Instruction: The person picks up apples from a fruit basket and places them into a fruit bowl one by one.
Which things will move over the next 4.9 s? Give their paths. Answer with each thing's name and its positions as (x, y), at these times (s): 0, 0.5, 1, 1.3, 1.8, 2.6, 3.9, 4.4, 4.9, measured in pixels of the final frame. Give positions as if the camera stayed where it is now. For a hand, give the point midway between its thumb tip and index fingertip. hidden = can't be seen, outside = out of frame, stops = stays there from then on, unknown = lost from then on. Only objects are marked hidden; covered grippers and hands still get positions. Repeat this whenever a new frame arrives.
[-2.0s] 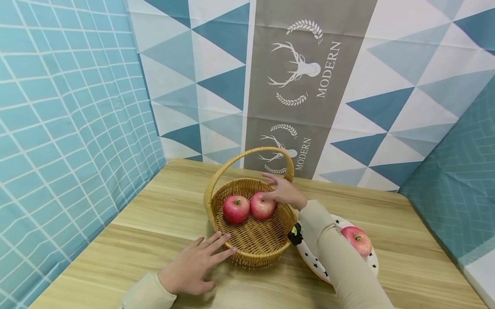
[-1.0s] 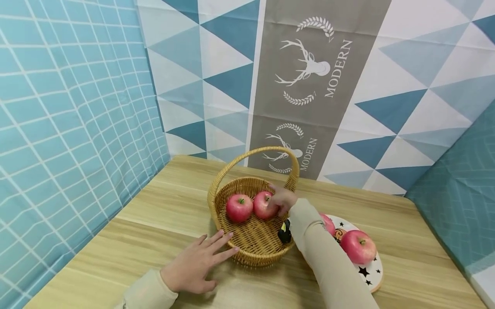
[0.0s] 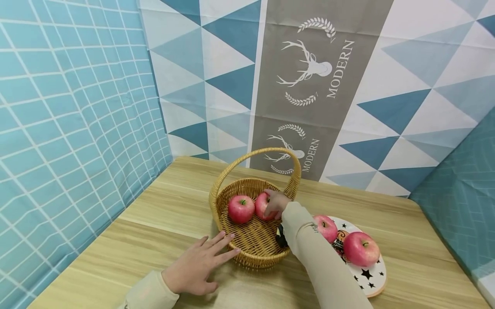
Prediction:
red apple: (267, 207) (266, 206) (265, 206) (266, 206) (266, 203) (266, 202) (292, 206) (327, 211) (354, 217)
right hand: (260, 205) (259, 206) (259, 207) (260, 206) (261, 202) (262, 204) (290, 207) (325, 212) (351, 220)

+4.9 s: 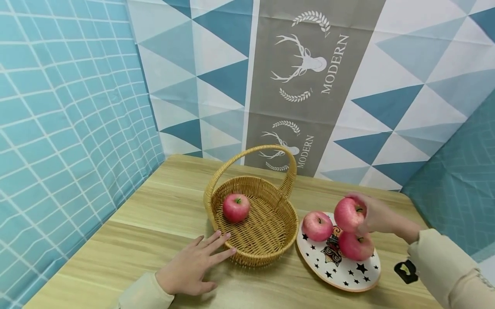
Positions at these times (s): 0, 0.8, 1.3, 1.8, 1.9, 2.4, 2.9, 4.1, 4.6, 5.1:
red apple: (350, 214) (359, 215) (356, 209) (352, 209) (352, 209) (346, 212) (340, 214) (338, 217) stops
right hand: (347, 217) (360, 216) (354, 209) (349, 208) (348, 208) (343, 211) (338, 214) (334, 215) (335, 208) (330, 188)

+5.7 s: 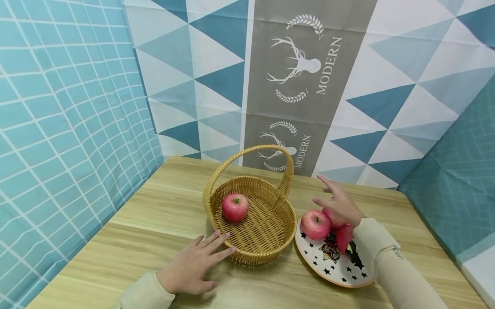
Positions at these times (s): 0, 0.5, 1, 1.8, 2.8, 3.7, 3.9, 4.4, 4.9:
right hand: (313, 188) (296, 191) (288, 200) (267, 198) (246, 192) (229, 189) (226, 189) (218, 193) (219, 197)

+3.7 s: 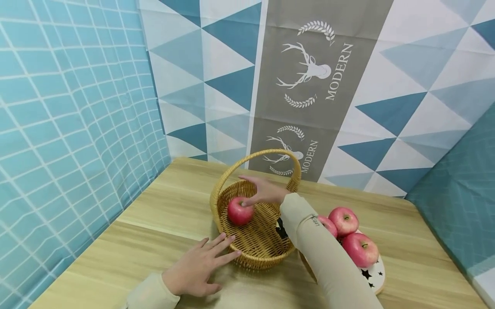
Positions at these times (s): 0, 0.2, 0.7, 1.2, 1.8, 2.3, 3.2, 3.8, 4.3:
red apple: (240, 211) (240, 211) (240, 211) (240, 211) (240, 211) (240, 211) (241, 209) (249, 207) (255, 204)
right hand: (236, 191) (233, 191) (225, 195) (225, 198) (226, 203) (229, 211) (234, 210) (243, 209) (249, 207)

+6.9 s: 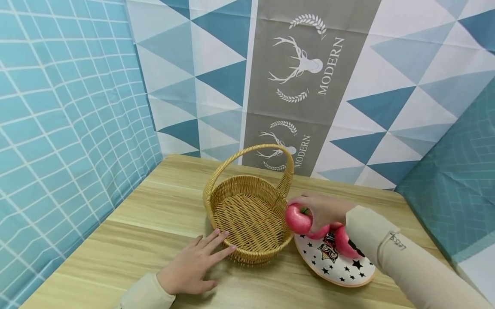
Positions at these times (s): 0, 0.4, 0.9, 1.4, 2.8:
red apple: (299, 218) (311, 223) (315, 231) (317, 244) (322, 252)
right hand: (296, 222) (305, 226) (311, 236) (313, 248) (318, 256)

